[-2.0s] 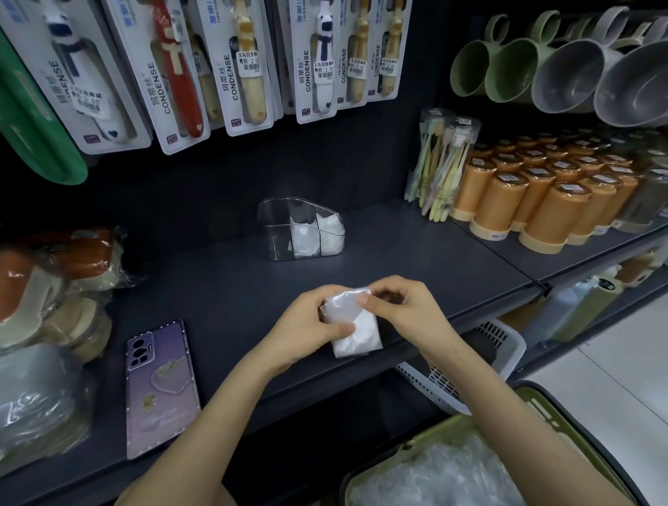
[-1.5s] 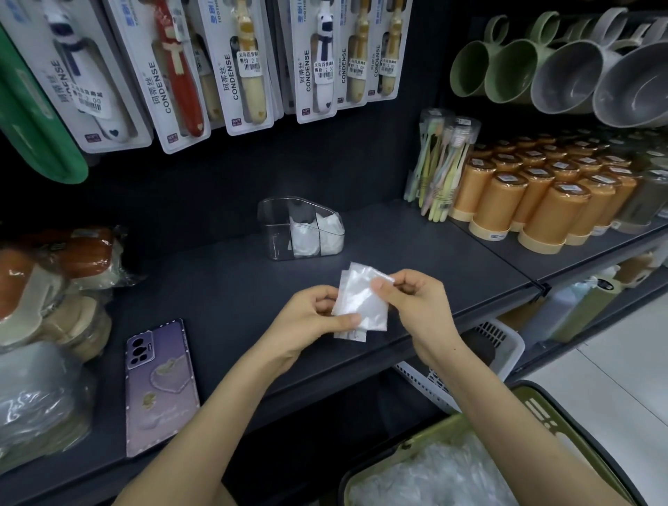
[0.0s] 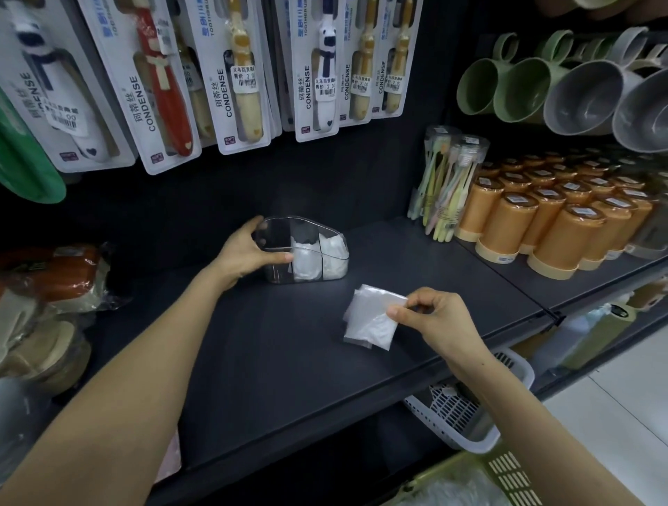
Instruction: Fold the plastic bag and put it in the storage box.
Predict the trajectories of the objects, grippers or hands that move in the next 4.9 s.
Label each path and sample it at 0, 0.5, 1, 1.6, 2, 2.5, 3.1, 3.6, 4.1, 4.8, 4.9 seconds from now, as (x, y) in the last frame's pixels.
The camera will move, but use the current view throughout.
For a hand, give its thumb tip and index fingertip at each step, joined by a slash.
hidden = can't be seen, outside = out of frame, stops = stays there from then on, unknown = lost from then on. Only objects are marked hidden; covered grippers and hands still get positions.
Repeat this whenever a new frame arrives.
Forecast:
small folded plastic bag: (374, 316) (351, 305) (346, 319) (353, 323) (350, 323) (351, 321) (375, 271) stops
clear plastic storage box: (303, 250) (340, 314) (328, 322) (326, 329) (324, 331) (342, 326) (374, 267) (382, 279) stops
translucent plastic bag with handles: hidden hidden hidden hidden hidden hidden hidden outside outside (419, 490) (417, 497)
left hand: (292, 259)/(262, 218) (325, 347)/(301, 268) (328, 364)/(300, 273) (334, 369)/(310, 276) (332, 370)/(309, 277) (346, 354)/(308, 267) (363, 269)/(317, 224) (336, 366)/(316, 330) (334, 366)/(316, 332) (350, 376)/(355, 373) (400, 433)/(386, 407)
right hand: (386, 309)/(399, 318) (359, 296)/(377, 306) (360, 321)/(369, 318) (337, 353)/(348, 320) (328, 352)/(350, 312) (376, 332)/(396, 316) (462, 504)/(474, 488) outside outside (435, 422)/(476, 443) (420, 412)/(461, 432)

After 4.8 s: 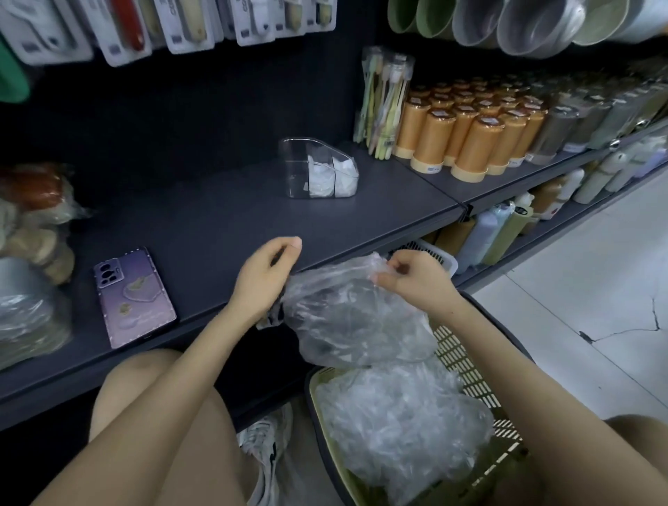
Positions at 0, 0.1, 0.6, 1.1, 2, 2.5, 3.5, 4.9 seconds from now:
translucent plastic bag with handles: (357, 315) (353, 308) (322, 279) (287, 239) (314, 276) (290, 215) (262, 220) (263, 230)
left hand: (301, 240)/(307, 244) (335, 258)/(329, 254) (266, 217)/(276, 230) (205, 194)/(197, 182) (311, 223)/(308, 219) (210, 200)/(209, 221) (186, 232)/(182, 238) (188, 259)/(186, 262)
right hand: (368, 273)/(394, 278) (357, 266)/(384, 272) (397, 239)/(379, 222) (366, 221)/(356, 223) (366, 164)/(363, 191) (331, 67)/(333, 64) (326, 236)/(334, 227) (360, 255)/(367, 248)

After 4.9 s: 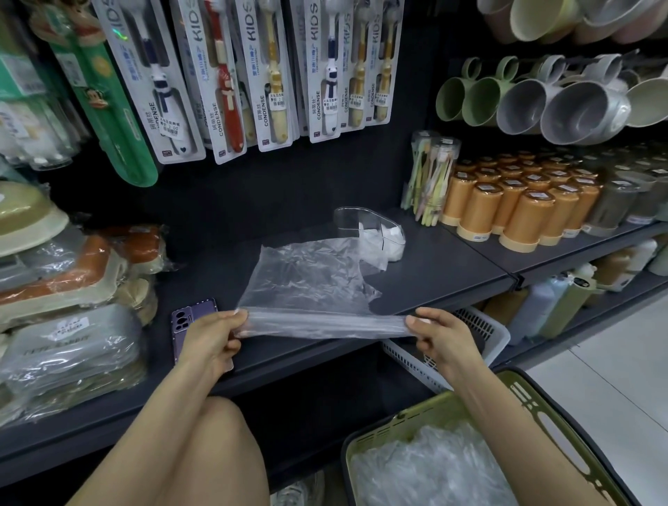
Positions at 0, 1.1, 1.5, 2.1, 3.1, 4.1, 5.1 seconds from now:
translucent plastic bag with handles: (315, 292) (315, 312) (289, 294) (291, 325) (314, 319) (326, 284) (328, 295)
left hand: (248, 313)/(246, 315) (265, 251)/(270, 247) (214, 215)/(222, 219) (231, 262)/(237, 261) (290, 296)/(278, 273) (296, 308)/(290, 283) (311, 312)/(302, 296)
right hand: (404, 321)/(411, 315) (335, 254)/(340, 261) (363, 290)/(368, 295) (388, 250)/(382, 248) (361, 269)/(364, 257) (400, 290)/(375, 279) (440, 291)/(416, 263)

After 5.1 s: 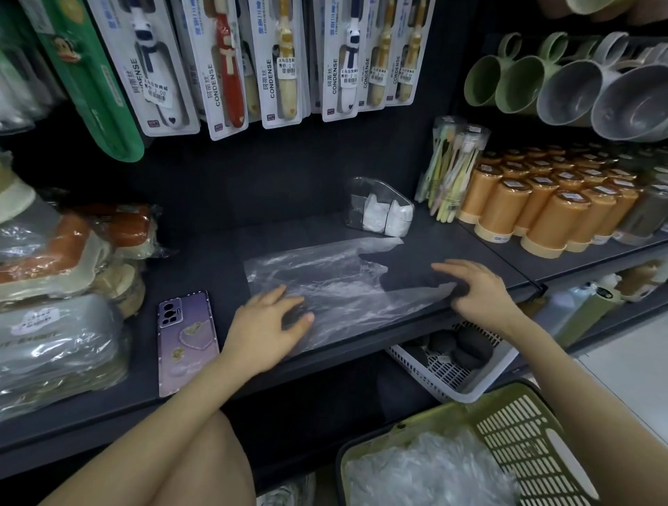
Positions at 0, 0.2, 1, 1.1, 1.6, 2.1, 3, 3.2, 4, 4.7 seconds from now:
translucent plastic bag with handles: (332, 294) (333, 294) (321, 305) (319, 306) (311, 303) (321, 301) (326, 307) (326, 304) (335, 305) (342, 309)
left hand: (313, 316)/(304, 294) (312, 298)/(301, 282) (276, 269)/(259, 252) (280, 273)/(262, 255) (285, 266)/(267, 245) (314, 311)/(305, 282) (246, 261)/(268, 288) (264, 282)/(257, 285) (305, 304)/(285, 270) (302, 306)/(292, 275)
right hand: (456, 298)/(431, 264) (371, 295)/(361, 286) (298, 261)/(302, 241) (287, 266)/(286, 246) (309, 286)/(309, 270) (350, 356)/(348, 321) (336, 284)/(345, 292) (330, 285)/(330, 292) (331, 281)/(333, 289) (390, 299)/(395, 273)

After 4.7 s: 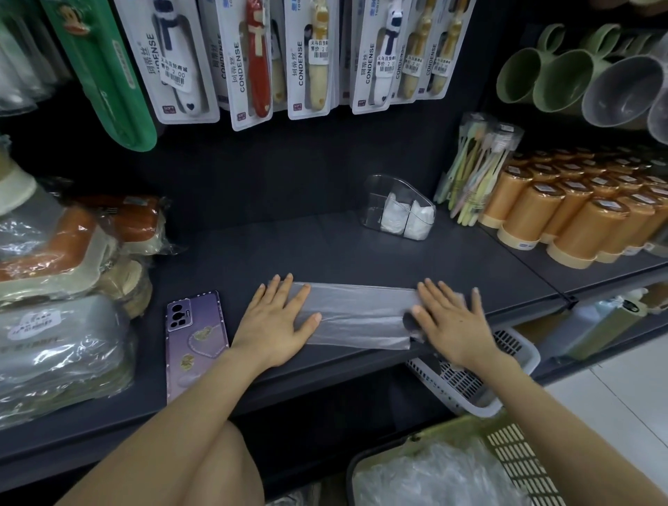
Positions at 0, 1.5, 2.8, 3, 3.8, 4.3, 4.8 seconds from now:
translucent plastic bag with handles: (360, 316) (371, 322) (369, 314) (374, 316) (390, 325) (385, 338) (374, 326)
left hand: (318, 311)/(308, 278) (312, 305)/(306, 321) (335, 313)/(325, 282) (348, 317)/(328, 282) (351, 320)/(327, 273) (338, 306)/(334, 290) (395, 347)/(396, 329)
right hand: (415, 309)/(416, 280) (382, 312)/(399, 325) (382, 294)/(382, 302) (371, 302)/(363, 289) (461, 317)/(482, 311) (432, 366)/(438, 336) (425, 336)/(421, 327)

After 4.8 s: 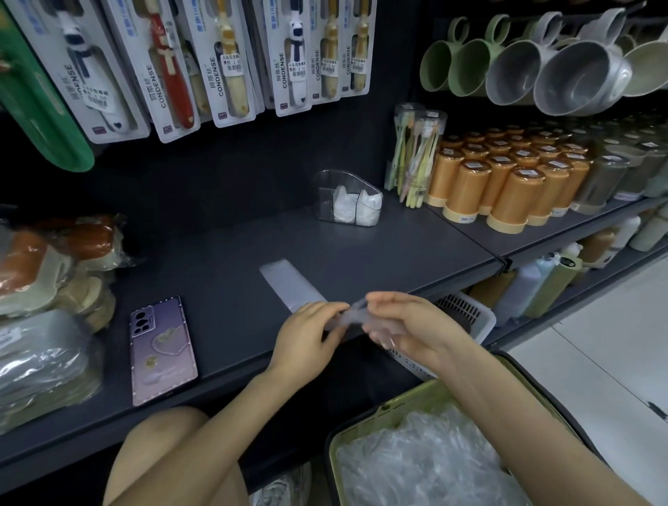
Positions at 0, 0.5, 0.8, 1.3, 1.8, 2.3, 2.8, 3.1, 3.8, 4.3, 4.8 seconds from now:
translucent plastic bag with handles: (324, 306) (299, 282) (299, 289) (289, 290) (287, 296) (278, 297) (276, 301) (288, 306) (292, 306) (290, 319) (336, 314)
left hand: (345, 321)/(346, 306) (303, 293)/(306, 283) (310, 295)/(304, 290) (291, 290)/(290, 289) (272, 294)/(260, 278) (294, 293)/(303, 279) (293, 294)/(288, 274) (282, 299)/(287, 274) (273, 299)/(273, 274) (294, 292)/(305, 283) (325, 310)/(328, 305)
right hand: (367, 307)/(363, 300) (323, 288)/(330, 287) (324, 305)/(327, 294) (315, 304)/(311, 296) (316, 307)/(308, 301) (306, 305)/(300, 299) (314, 311)/(314, 308) (318, 308)/(315, 305) (325, 307)/(330, 319) (335, 291)/(336, 291) (350, 255)/(347, 243)

